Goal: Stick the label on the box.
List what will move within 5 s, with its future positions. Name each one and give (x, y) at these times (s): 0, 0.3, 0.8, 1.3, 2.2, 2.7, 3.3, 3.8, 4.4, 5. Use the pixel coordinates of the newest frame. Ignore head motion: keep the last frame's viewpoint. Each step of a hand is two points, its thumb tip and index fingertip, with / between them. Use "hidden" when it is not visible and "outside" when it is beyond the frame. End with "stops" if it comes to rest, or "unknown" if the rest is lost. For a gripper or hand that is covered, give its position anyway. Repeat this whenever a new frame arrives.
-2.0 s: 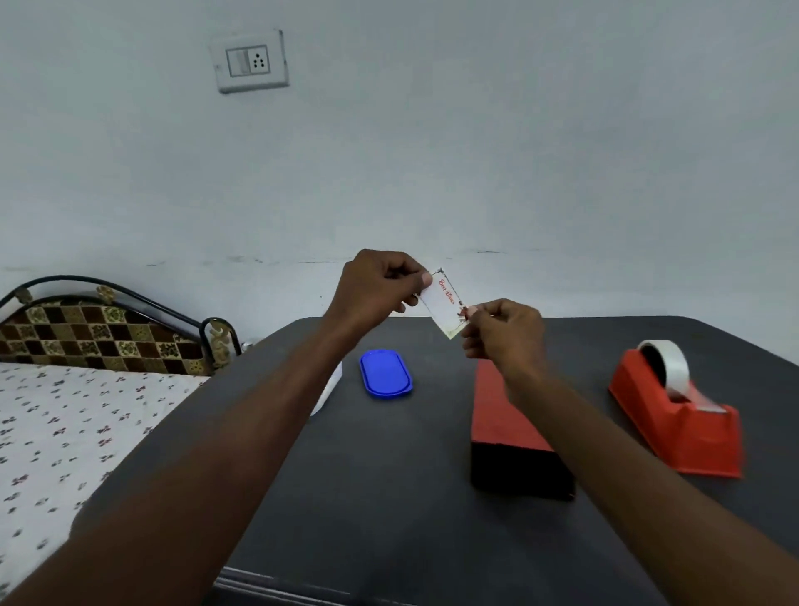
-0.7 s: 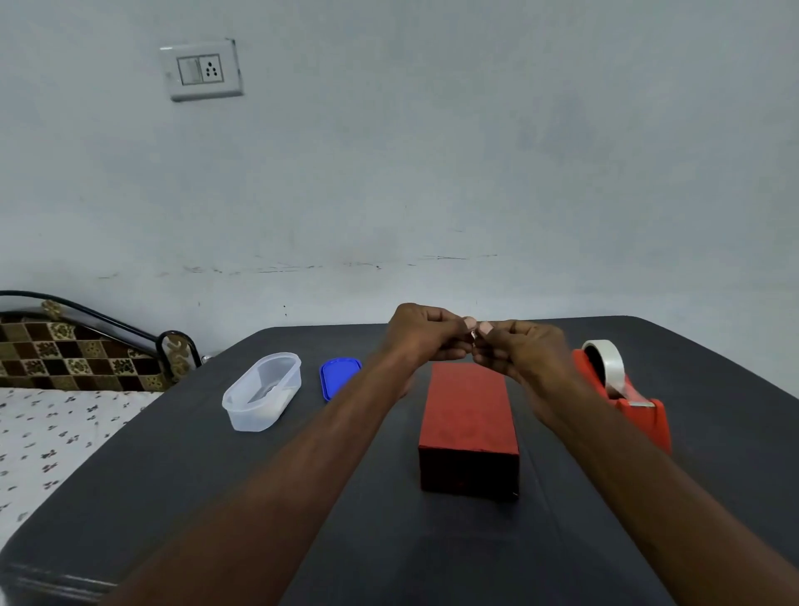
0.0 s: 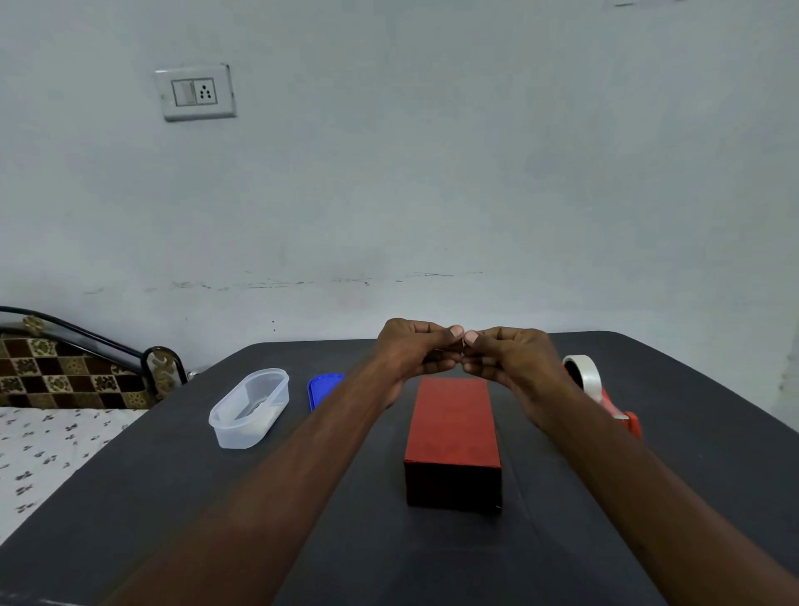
small printed sticker label: (463, 345) (463, 339) (464, 344) (469, 340) (473, 344) (475, 343) (477, 344) (477, 346) (482, 340) (474, 347)
left hand: (462, 331)/(458, 344) (459, 326)/(460, 342) (459, 330)/(460, 345) (463, 329)/(463, 341) (470, 333)/(472, 342) (474, 329)/(474, 343) (473, 339)/(476, 347) (475, 343)/(474, 341) (474, 342)/(475, 336) (473, 333)/(472, 347)
right hand: (467, 336)/(466, 348) (469, 331)/(468, 344) (467, 331)/(466, 347) (473, 330)/(472, 345) (476, 334)/(476, 347) (479, 333)/(479, 347) (481, 334)/(476, 348) (479, 337)/(475, 347) (484, 334)/(482, 348) (479, 341)/(475, 354)

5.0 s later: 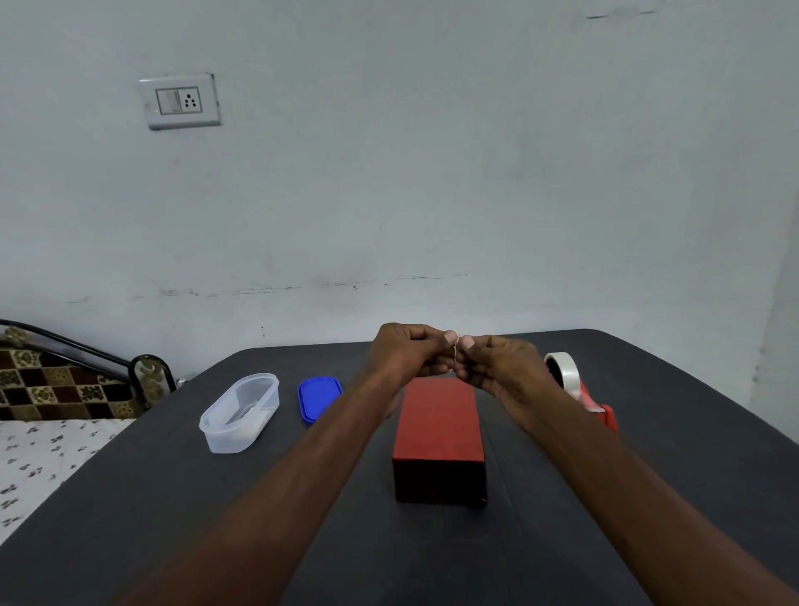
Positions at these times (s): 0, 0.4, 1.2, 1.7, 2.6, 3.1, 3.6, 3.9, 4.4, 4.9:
left hand: (454, 334)/(454, 348) (453, 341)/(453, 348) (455, 341)/(456, 347) (450, 347)/(456, 346) (454, 341)/(458, 348) (456, 350)/(459, 351) stops

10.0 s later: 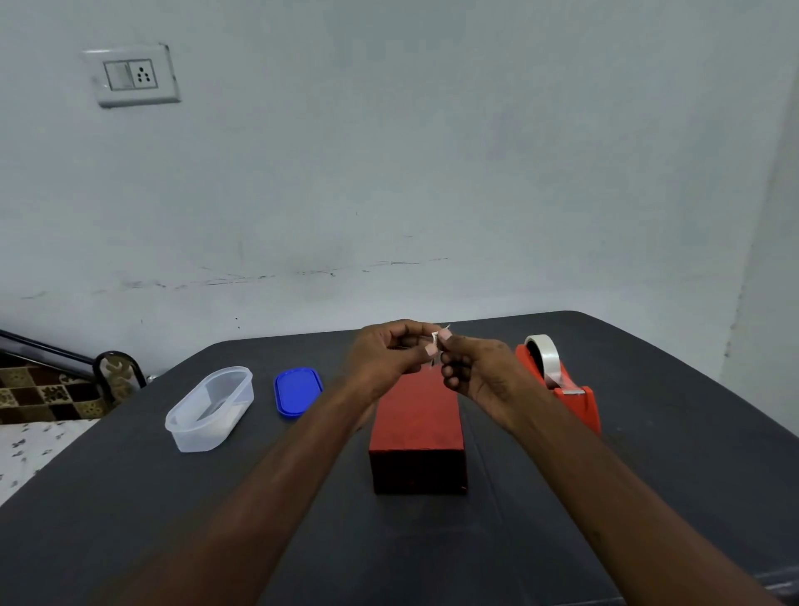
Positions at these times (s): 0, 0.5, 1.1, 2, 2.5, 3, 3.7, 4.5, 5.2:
small printed sticker label: (436, 342) (427, 358) (423, 361) (431, 370) (420, 363) stops
left hand: (433, 347)/(440, 333) (423, 334)/(425, 328) (426, 342)/(427, 332) (436, 336)/(435, 333) (434, 340)/(432, 330) (436, 336)/(434, 330) (439, 336)/(429, 329) stops

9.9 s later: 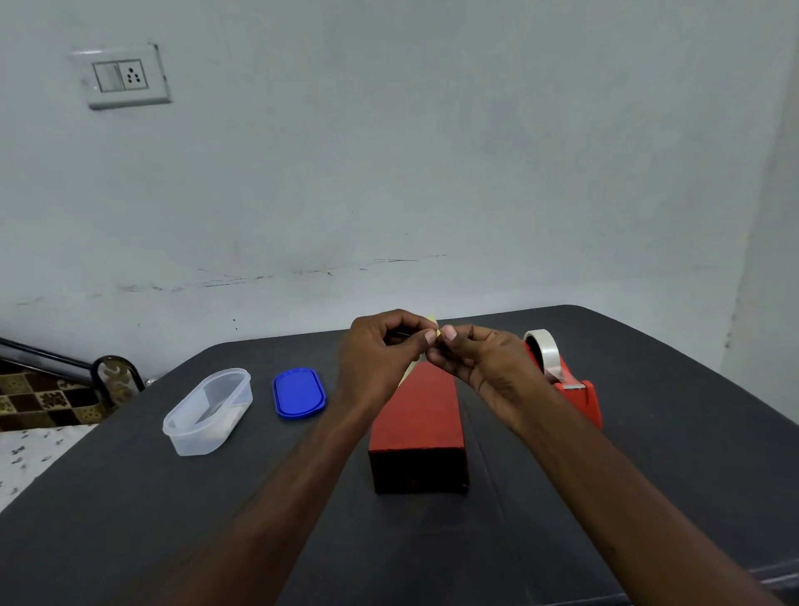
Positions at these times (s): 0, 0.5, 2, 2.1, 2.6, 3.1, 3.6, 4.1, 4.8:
small printed sticker label: (412, 366) (427, 361) (431, 360) (431, 360) (433, 363) (429, 363) (427, 363) (429, 363) (431, 368)

